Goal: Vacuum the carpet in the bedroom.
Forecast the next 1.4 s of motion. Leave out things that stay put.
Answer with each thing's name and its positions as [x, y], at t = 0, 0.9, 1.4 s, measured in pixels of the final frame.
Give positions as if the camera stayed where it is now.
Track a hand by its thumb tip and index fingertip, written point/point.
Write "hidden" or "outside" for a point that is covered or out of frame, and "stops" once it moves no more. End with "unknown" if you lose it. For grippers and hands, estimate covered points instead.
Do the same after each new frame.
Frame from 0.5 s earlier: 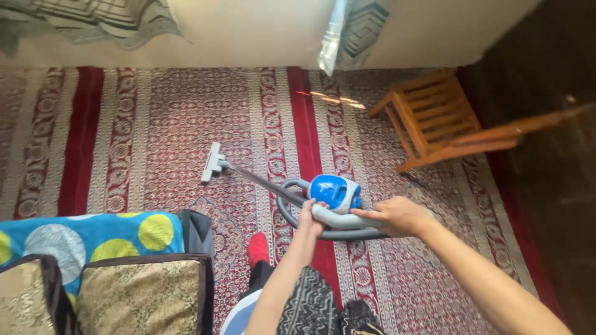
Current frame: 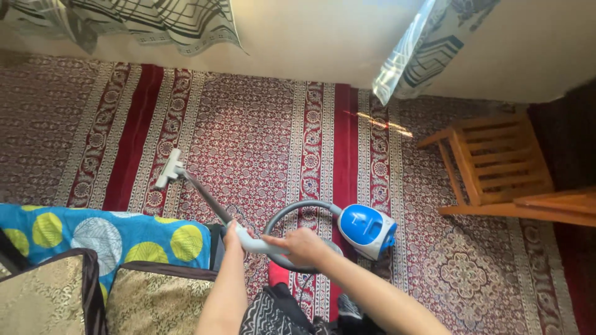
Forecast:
vacuum cleaner wand with grey handle and floor head: [220, 212] [373, 255] [311, 256]
left hand: [234, 217]/[241, 223] [401, 254]/[396, 255] [315, 261]/[320, 263]
right hand: [287, 253]/[264, 235] outside/[488, 305] [407, 330]/[380, 312]

